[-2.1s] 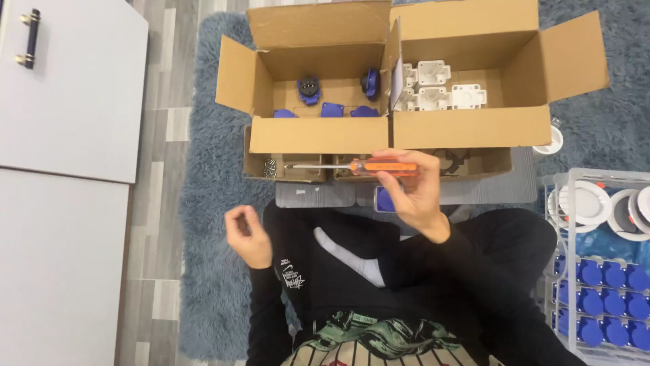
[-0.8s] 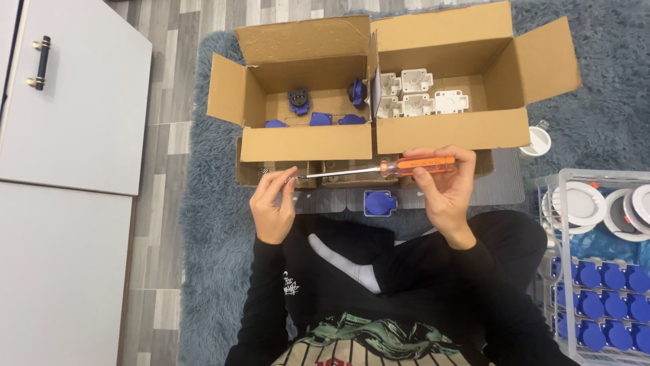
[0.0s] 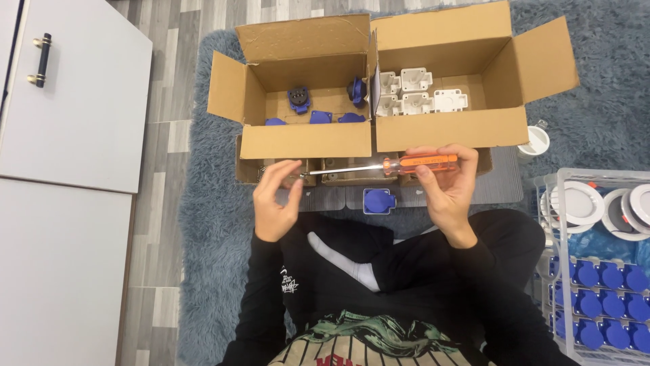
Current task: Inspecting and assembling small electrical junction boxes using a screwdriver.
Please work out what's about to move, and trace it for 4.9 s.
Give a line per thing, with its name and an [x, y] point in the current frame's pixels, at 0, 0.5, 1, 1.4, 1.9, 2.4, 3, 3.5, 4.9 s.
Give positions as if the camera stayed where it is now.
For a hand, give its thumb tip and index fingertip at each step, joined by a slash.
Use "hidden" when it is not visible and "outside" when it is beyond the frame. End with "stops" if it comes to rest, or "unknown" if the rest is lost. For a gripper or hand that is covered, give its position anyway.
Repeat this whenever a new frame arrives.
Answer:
orange-handled screwdriver: [386, 167] [393, 169] [416, 187] [439, 196] [450, 196] [434, 195] [429, 203] [420, 199] [418, 202]
small metal screw: [303, 175] [307, 179] [331, 194] [365, 206] [382, 200] [383, 198] hidden hidden hidden
left hand: [300, 179]/[303, 161] [309, 180]/[312, 169] [331, 196]/[341, 188] [360, 211]/[366, 198] [387, 214]/[380, 188] stops
right hand: [418, 164]/[442, 149] [427, 167]/[450, 153] [446, 191]/[473, 174] [458, 208]/[492, 170] [462, 204]/[495, 176] [441, 209]/[453, 172] [416, 197]/[437, 172] [430, 218]/[423, 172] [407, 200]/[416, 178]

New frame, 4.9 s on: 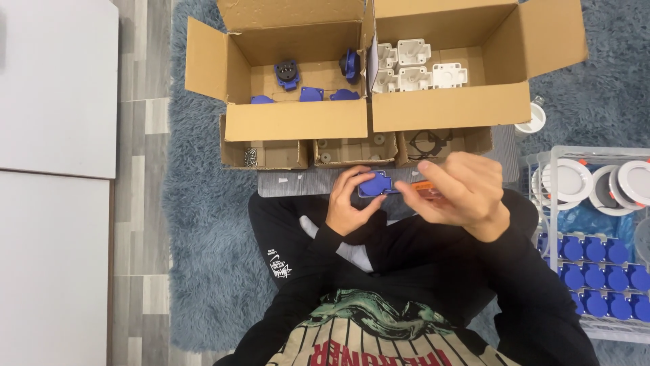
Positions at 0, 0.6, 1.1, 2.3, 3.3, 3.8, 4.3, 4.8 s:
orange-handled screwdriver: [418, 188] [418, 187] [421, 183] [419, 186] [425, 191] [418, 189] [418, 197] [338, 158]
right hand: [406, 185]/[417, 162] [405, 192]/[411, 163] [421, 198]/[409, 161] [419, 197]/[410, 170] [403, 182]/[420, 168] [427, 209]/[412, 180] [406, 203]/[417, 181] [352, 171]/[374, 153]

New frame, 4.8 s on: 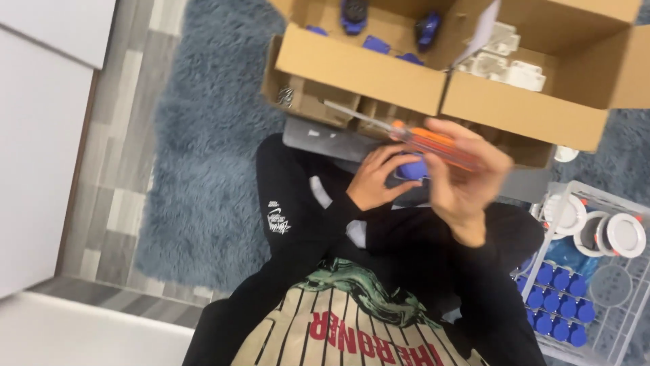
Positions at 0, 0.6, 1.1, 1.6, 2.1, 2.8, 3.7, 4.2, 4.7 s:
orange-handled screwdriver: [411, 134] [321, 95] [376, 118] [433, 153] [431, 173] [444, 170] [443, 186] [462, 205] [402, 213]
junction box with blue lid: [411, 168] [415, 165] [419, 170] [424, 176] stops
small metal screw: hidden hidden hidden [341, 110] [335, 141] [351, 129] [347, 157] [372, 196] hidden
left hand: [419, 184]/[418, 157] [414, 188]/[415, 168] [407, 189]/[409, 164] [335, 153]/[331, 126] [333, 147]/[338, 132] [327, 113]/[333, 103] [348, 161]/[357, 155] [368, 198]/[379, 193] [396, 223]/[412, 199]
right hand: [423, 154]/[458, 143] [321, 113]/[327, 103] [381, 135]/[401, 129] [478, 176]/[500, 169] [474, 191]/[495, 183] [485, 191]/[505, 183] [488, 202]/[506, 193] [501, 211]/[536, 188] [388, 218]/[412, 187]

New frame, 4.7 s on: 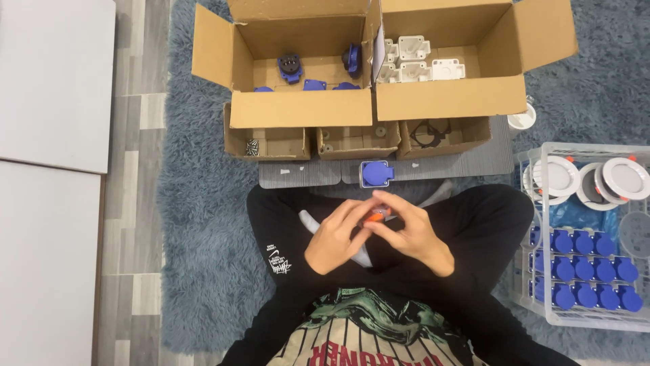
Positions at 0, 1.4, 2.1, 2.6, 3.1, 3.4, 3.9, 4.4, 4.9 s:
orange-handled screwdriver: [376, 215] [359, 165] [377, 171] [381, 176] [385, 178] [389, 179] [389, 179] [387, 179] [382, 178]
left hand: [374, 225]/[377, 198] [373, 173]/[361, 145] [369, 168]/[387, 147] [372, 173]/[395, 151] [390, 189]/[398, 155] [381, 178]/[402, 155] [383, 177]/[404, 157] [399, 191]/[400, 158] [394, 184]/[396, 154]
right hand: [368, 224]/[377, 189] [372, 188]/[387, 167] stops

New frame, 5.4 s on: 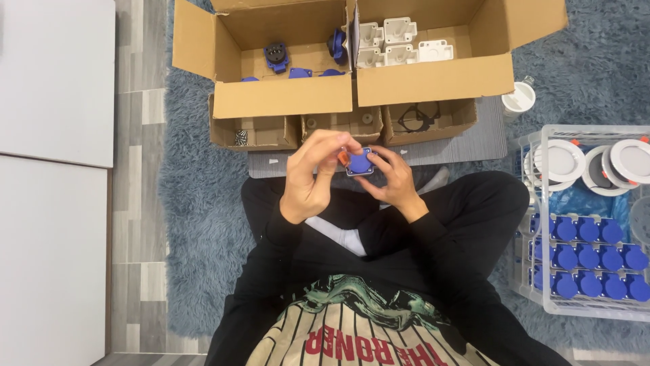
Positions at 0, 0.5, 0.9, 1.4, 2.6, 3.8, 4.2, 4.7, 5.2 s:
orange-handled screwdriver: [343, 159] [347, 159] [346, 158] [345, 157] [345, 157] [347, 155] [347, 155] [347, 151] [295, 169]
left hand: [339, 156]/[354, 134] [350, 165]/[358, 138] [351, 166]/[357, 136] [363, 165]/[353, 135] [358, 165]/[353, 133] [353, 166]/[353, 130] [355, 165]/[354, 130] [357, 164]/[346, 125] [311, 169]/[286, 141]

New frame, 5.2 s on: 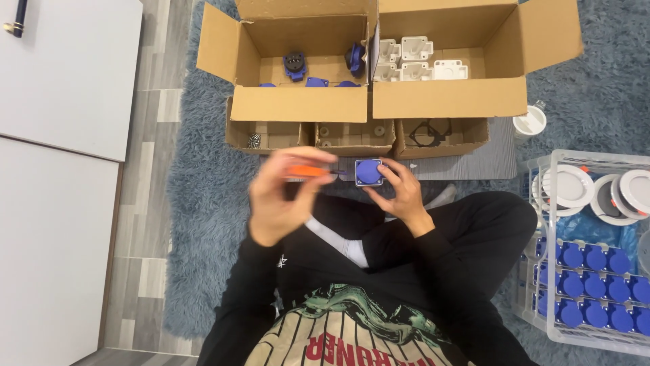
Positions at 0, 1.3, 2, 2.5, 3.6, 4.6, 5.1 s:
orange-handled screwdriver: [313, 172] [228, 140] [227, 141] [206, 167] [180, 186] [218, 201] [262, 204]
small metal screw: hidden hidden hidden [254, 139] [263, 137] [334, 192] [347, 198]
left hand: [327, 173]/[308, 144] [239, 135]/[210, 136] [238, 138]/[207, 137] [216, 161]/[150, 183] [178, 181]/[100, 222] [205, 199]/[136, 215] [254, 202]/[188, 204]
right hand: [366, 186]/[378, 165] [369, 188]/[382, 168] [364, 187]/[378, 166] [367, 187]/[378, 166] [275, 140]/[264, 135] [336, 190]/[338, 183] [361, 204]/[360, 198]

